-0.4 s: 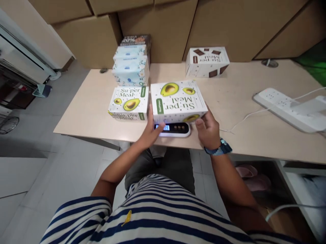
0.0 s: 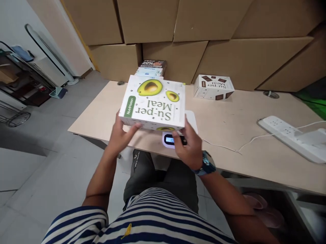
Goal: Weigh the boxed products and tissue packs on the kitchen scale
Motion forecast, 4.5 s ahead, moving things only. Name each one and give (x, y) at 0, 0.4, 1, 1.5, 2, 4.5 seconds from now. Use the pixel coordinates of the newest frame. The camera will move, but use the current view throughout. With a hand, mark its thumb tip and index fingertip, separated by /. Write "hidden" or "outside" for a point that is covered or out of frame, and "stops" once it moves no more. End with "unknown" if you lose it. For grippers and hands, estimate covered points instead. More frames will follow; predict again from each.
white avocado Su-per Meal box: (154, 103) (140, 109) (140, 109) (157, 81) (149, 108) (123, 113)
left hand: (140, 128)/(129, 106) (130, 124)/(123, 112) (133, 121)/(127, 109) (140, 105)/(134, 84) (135, 122)/(132, 105) (96, 150)/(105, 120)
right hand: (172, 134)/(182, 112) (157, 128)/(158, 112) (159, 125)/(160, 109) (174, 119)/(184, 96) (164, 140)/(170, 121) (122, 162)/(117, 128)

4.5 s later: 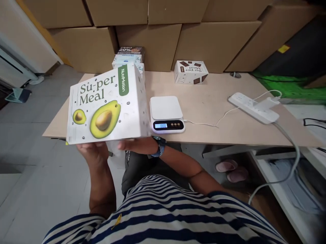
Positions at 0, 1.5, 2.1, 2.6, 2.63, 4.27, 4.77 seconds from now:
white avocado Su-per Meal box: (108, 104) (127, 93) (126, 93) (127, 94) (127, 94) (126, 90) (126, 90)
white chocolate Su-per Meal box: (191, 72) (191, 72) (191, 72) (191, 72) (191, 72) hidden (206, 82)
left hand: (84, 145)/(88, 114) (120, 114)/(114, 103) (121, 117)/(114, 108) stops
right hand: (115, 154)/(104, 122) (138, 112)/(142, 92) stops

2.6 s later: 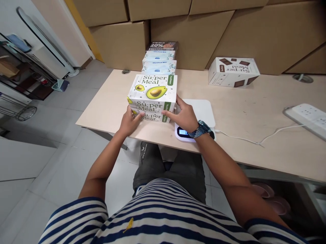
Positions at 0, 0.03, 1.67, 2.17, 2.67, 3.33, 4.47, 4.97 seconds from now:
white chocolate Su-per Meal box: (233, 71) (233, 71) hidden (248, 85) (281, 80) (219, 109) (203, 103) (204, 103)

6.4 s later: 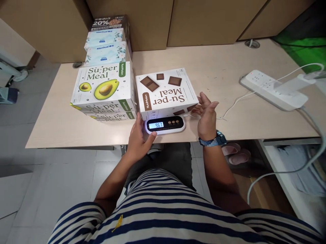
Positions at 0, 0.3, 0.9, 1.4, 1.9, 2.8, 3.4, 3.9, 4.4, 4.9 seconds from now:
white chocolate Su-per Meal box: (166, 93) (166, 93) (165, 93) (166, 94) (166, 93) (166, 92) (166, 93) (164, 95) (140, 67) (82, 80)
left hand: (155, 133)/(140, 111) (155, 133)/(139, 111) (153, 133)/(136, 112) (153, 134)/(139, 112) (150, 134)/(139, 112) (149, 133)/(140, 111) (148, 133)/(137, 110) (153, 128)/(141, 110) (96, 161)/(56, 116) (51, 112)/(58, 90)
right hand: (217, 102)/(198, 90) (215, 101)/(196, 91) (206, 103)/(188, 95) (207, 104)/(185, 98) (210, 102)/(185, 98) (215, 93)/(191, 101) (206, 99)/(191, 101) (209, 82)/(191, 78) (167, 145)/(230, 41) (107, 96)/(105, 53)

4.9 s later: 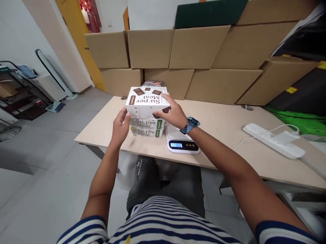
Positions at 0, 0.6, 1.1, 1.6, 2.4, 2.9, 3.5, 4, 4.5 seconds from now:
left hand: (131, 112)/(131, 104) (129, 128)/(128, 124) (132, 119)/(128, 109) (129, 113)/(132, 111) (171, 128)/(147, 108) (125, 112)/(101, 101) (139, 113)/(129, 98) (135, 116)/(131, 110) (136, 118)/(132, 115)
right hand: (155, 112)/(160, 93) (199, 128)/(211, 117) (208, 140)/(220, 129) (207, 142)/(220, 133) (178, 75)/(161, 87) (168, 85)/(163, 85) (163, 105)/(166, 92) (157, 116)/(162, 93) (156, 118)/(163, 94)

